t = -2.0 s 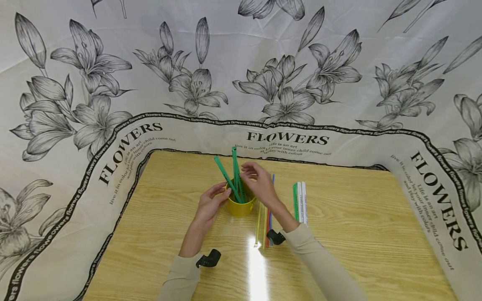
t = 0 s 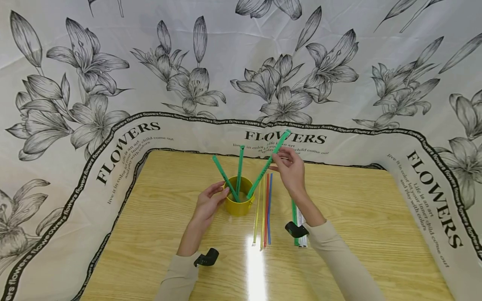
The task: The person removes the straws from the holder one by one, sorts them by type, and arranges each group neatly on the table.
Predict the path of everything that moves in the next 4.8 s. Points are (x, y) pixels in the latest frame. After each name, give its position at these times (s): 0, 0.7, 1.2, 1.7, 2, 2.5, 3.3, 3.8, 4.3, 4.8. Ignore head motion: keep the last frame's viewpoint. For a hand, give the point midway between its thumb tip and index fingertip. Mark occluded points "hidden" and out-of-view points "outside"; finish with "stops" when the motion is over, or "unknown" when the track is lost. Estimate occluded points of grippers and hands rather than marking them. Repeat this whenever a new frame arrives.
green wrapped straw: (268, 165) (282, 170) (290, 179) (297, 189) (300, 193) (306, 202) (312, 212) (311, 214) stops
right hand: (282, 152) (296, 157) (302, 165) (307, 174) (310, 179) (314, 186) (317, 196) (316, 198) (316, 198) (314, 188)

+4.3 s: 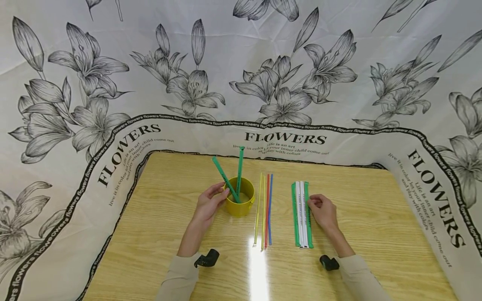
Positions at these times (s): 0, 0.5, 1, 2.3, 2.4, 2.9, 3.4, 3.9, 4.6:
green wrapped straw: (240, 174) (240, 174) (240, 174) (240, 174) (240, 174) (240, 174) (240, 174) (243, 173) (258, 168)
right hand: (316, 198) (314, 188) (306, 180) (274, 165) (271, 165) (258, 166) (247, 167) (249, 165) (269, 155)

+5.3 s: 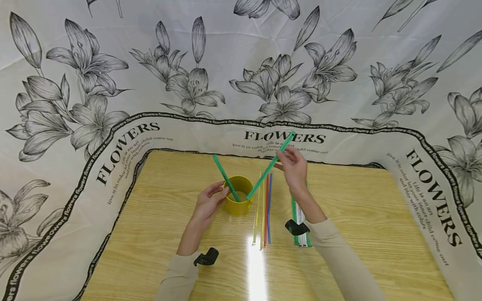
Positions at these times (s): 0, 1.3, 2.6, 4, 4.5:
green wrapped straw: (270, 166) (294, 190) (312, 207) (312, 216) (312, 216)
right hand: (287, 150) (304, 173) (318, 189) (319, 195) (315, 186)

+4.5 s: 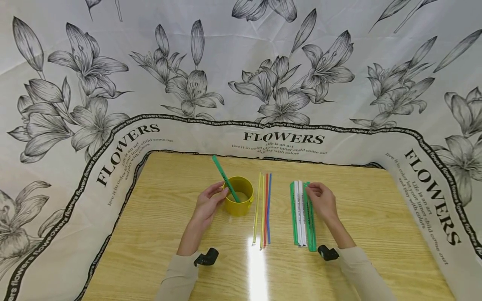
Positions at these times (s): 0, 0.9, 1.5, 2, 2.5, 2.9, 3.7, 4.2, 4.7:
green wrapped straw: (226, 179) (226, 179) (226, 179) (226, 179) (226, 179) (226, 179) (228, 176) (242, 172) (253, 168)
right hand: (314, 186) (293, 171) (280, 167) (265, 166) (248, 168) (236, 171) (232, 172) (247, 166) (260, 160)

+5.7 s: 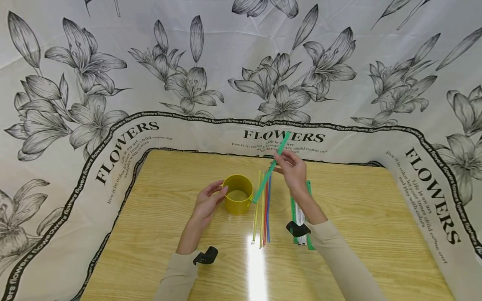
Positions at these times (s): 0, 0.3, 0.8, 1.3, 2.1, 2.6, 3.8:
green wrapped straw: (271, 167) (276, 173) (283, 181) (292, 188) (306, 199) (315, 204) (317, 215)
right hand: (284, 153) (287, 158) (294, 167) (302, 173) (312, 182) (321, 188) (322, 198)

